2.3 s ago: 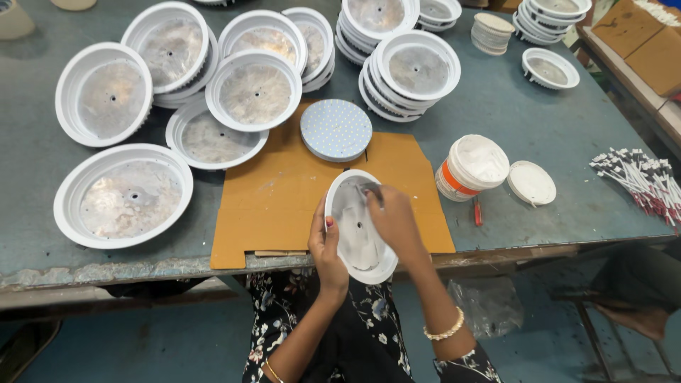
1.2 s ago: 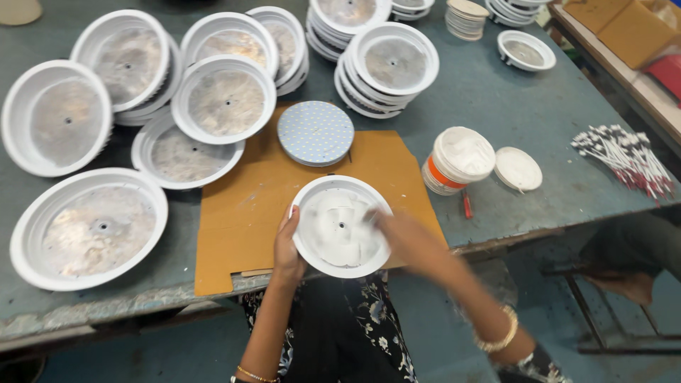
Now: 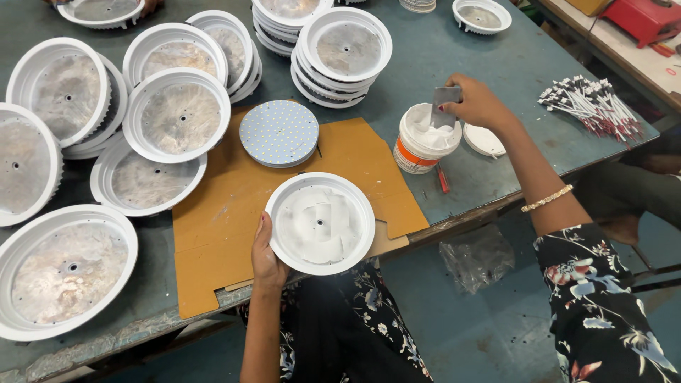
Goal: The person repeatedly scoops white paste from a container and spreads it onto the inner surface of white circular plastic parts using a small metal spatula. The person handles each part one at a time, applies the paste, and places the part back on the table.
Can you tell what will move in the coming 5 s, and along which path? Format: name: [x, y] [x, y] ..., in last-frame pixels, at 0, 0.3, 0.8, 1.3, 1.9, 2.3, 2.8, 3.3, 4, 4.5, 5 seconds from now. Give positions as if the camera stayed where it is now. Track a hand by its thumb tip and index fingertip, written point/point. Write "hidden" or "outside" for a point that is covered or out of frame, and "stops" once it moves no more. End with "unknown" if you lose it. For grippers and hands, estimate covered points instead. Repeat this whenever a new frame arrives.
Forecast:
white round plastic housing: [320, 222] [319, 223] [314, 224] [310, 228] [305, 229] [305, 233] [301, 232] [299, 235] [291, 240] [313, 238] [313, 238]
small metal spatula: [446, 106] [431, 123] [437, 117] [312, 196] [309, 267] [344, 218] [303, 254] [311, 205] [348, 213] [360, 215] [369, 214]
left hand: [263, 215]/[282, 201] [262, 215]/[283, 201] [261, 215]/[279, 200] [261, 218]/[274, 201] [254, 220]/[269, 203] [254, 221]/[269, 204] [252, 221]/[266, 204] [250, 223]/[263, 205] [244, 226]/[258, 209] [298, 155]/[252, 111] [318, 133]/[268, 84]
right hand: [444, 109]/[448, 94] [435, 129]/[424, 113] [436, 116]/[444, 100] [317, 199]/[304, 191] [323, 263]/[296, 267] [350, 223]/[334, 220] [304, 256]/[300, 248] [317, 210]/[308, 206] [344, 211]/[341, 204] [356, 216]/[353, 209] [367, 215]/[361, 208]

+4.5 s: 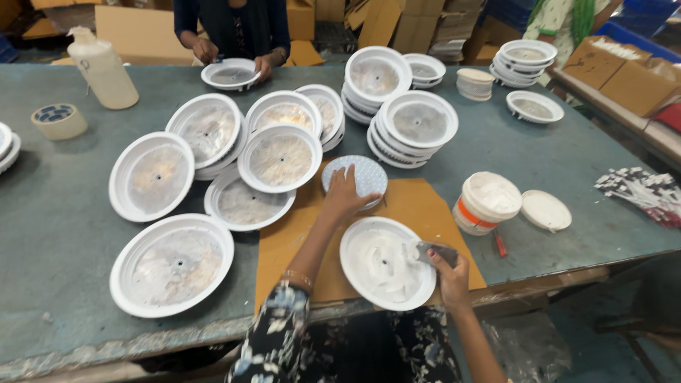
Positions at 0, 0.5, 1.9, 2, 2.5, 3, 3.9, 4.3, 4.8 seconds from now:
small metal spatula: [434, 253] [443, 253] [521, 178] [527, 174] [537, 178] [539, 170] [496, 201] [462, 239] [492, 228]
round LED circuit plate: [355, 177] [357, 176] [418, 257] [432, 258] [469, 255] [463, 255] [452, 252] [437, 254] [451, 263]
left hand: [383, 195]/[350, 157] [402, 179]/[363, 139] [411, 247]/[438, 229] [420, 247]/[452, 231] [450, 238]/[486, 227] [446, 236]/[479, 224] [428, 235]/[461, 219] [418, 239]/[444, 224] [457, 252]/[466, 234]
right hand: [431, 253]/[428, 247] [442, 253]/[436, 248] [525, 179]/[515, 174] [530, 174]/[519, 171] [534, 177]/[523, 168] [537, 168]/[540, 157] [512, 212]/[496, 194] [486, 274]/[465, 245] [494, 230]/[488, 232]

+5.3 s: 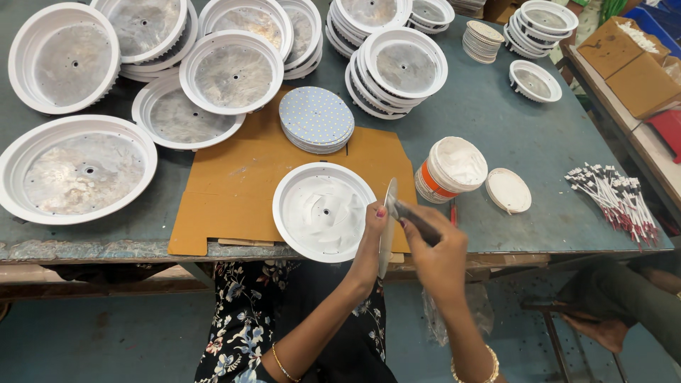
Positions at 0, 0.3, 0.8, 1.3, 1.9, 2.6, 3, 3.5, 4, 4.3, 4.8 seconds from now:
small metal spatula: [413, 220] [394, 252] [393, 229] [398, 231] [374, 253] [359, 246] [329, 244] [354, 206] [354, 253] [353, 229] [345, 263]
round LED circuit plate: [387, 228] [382, 228] [363, 230] [360, 215] [354, 215] [340, 213] [334, 219] [336, 221] [336, 219] [331, 220] [326, 219]
left hand: [377, 211]/[393, 207] [358, 206]/[384, 210] [330, 199]/[372, 197] [331, 203]/[358, 192] [330, 217]/[349, 194] [309, 216]/[337, 201] [292, 207]/[331, 197] [297, 201]/[336, 190] [294, 204]/[328, 190] [291, 205]/[326, 190] [279, 201]/[322, 187]
right hand: [405, 223]/[404, 203] [394, 252]/[385, 232] [402, 231]/[387, 216] [393, 234]/[390, 221] [366, 257]/[369, 252] [354, 250]/[352, 236] [346, 252]/[322, 227] [366, 215]/[350, 197] [360, 259]/[346, 240] [357, 230]/[347, 217] [354, 267]/[330, 248]

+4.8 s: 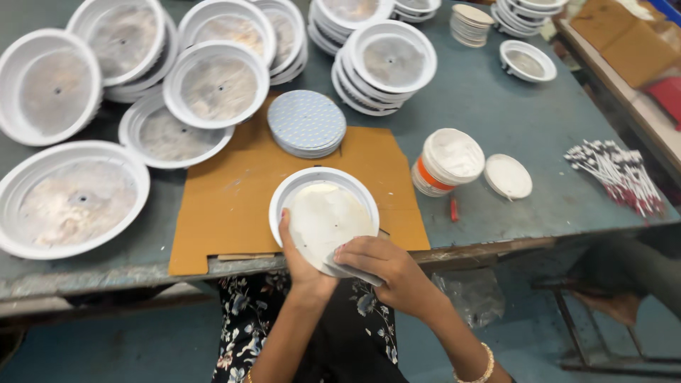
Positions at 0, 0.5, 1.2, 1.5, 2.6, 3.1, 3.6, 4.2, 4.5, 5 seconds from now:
white round plastic housing: [303, 188] [303, 188] [303, 188] [303, 188] [319, 219] outside outside hidden hidden hidden
small metal spatula: [353, 270] [392, 209] [362, 196] [362, 231] [411, 188] [406, 183] [401, 186] [417, 173] [449, 152] [432, 154]
round LED circuit plate: [330, 227] [335, 226] [340, 229] [321, 220] [321, 217] outside outside hidden hidden hidden
white round plastic housing: [70, 199] [70, 199] [70, 199] [70, 199] [70, 199] [70, 199] [70, 199] [49, 217] [149, 233] [271, 213]
left hand: [281, 213]/[323, 194] [283, 216]/[325, 196] [299, 222]/[334, 200] [268, 214]/[303, 192] [276, 222]/[273, 206] outside outside outside/[4, 205] [79, 228]/[115, 222] [227, 211]/[239, 202]
right hand: [363, 273]/[337, 257] [388, 212]/[386, 199] [363, 199]/[357, 184] [365, 239]/[355, 221] [413, 190]/[420, 182] [402, 177]/[408, 166] [396, 176]/[402, 166] [418, 176]/[421, 163] [449, 158]/[445, 147] [434, 169]/[425, 145]

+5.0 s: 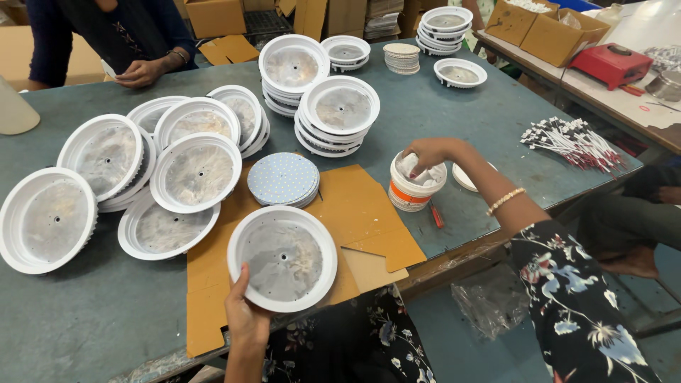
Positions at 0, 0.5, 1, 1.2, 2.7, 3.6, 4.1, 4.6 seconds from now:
small metal spatula: [409, 166] [423, 152] [414, 162] [418, 159] [314, 261] [326, 233] [326, 293] [343, 242]
white round plastic housing: [282, 259] [286, 261] [281, 267] [281, 264] [302, 256] [320, 259] [326, 254] [327, 250]
left hand: [243, 268]/[251, 258] [231, 254]/[250, 243] [227, 260]/[246, 249] [230, 265]/[248, 249] [273, 262]/[265, 229] [299, 242]/[294, 227] [302, 231]/[300, 220] [302, 228]/[299, 216]
right hand: [415, 179]/[401, 161] [417, 156]/[421, 144] [410, 165]/[417, 145] [416, 160]/[425, 146] [330, 286]/[313, 262] [321, 241]/[314, 222] [343, 294]/[315, 282] [360, 254]/[345, 237]

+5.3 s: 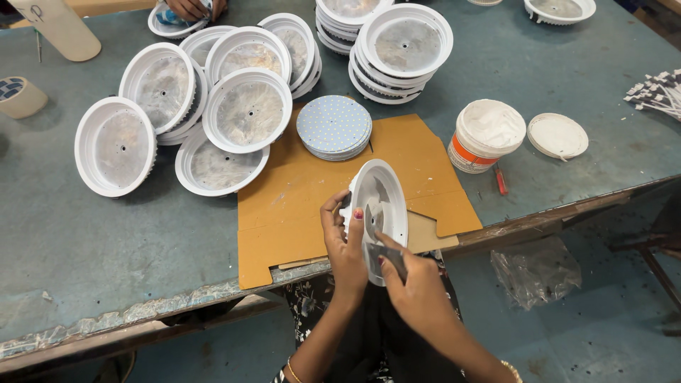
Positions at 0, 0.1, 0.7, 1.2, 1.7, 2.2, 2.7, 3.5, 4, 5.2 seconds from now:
small metal spatula: [385, 259] [392, 233] [396, 247] [385, 213] [394, 180] [390, 182] [360, 259] [372, 251] [366, 251] [347, 242]
white round plastic housing: [378, 221] [375, 220] [374, 215] [373, 216] [379, 216] [368, 216] [362, 213] [362, 212] [361, 213] [356, 214]
left hand: [358, 211]/[347, 192] [355, 212]/[342, 192] [349, 208]/[338, 190] [348, 212]/[336, 193] [365, 217]/[350, 196] [343, 210]/[332, 191] [328, 198]/[325, 183] [331, 188]/[327, 177] [329, 193]/[324, 182] [321, 200]/[317, 187]
right hand: [386, 263]/[382, 238] [395, 235]/[389, 218] [401, 250]/[388, 235] [391, 226]/[388, 208] [388, 181]/[389, 180] [383, 182]/[384, 182] [365, 259]/[342, 241] [384, 253]/[369, 239] [380, 265]/[367, 241] [380, 260]/[349, 246]

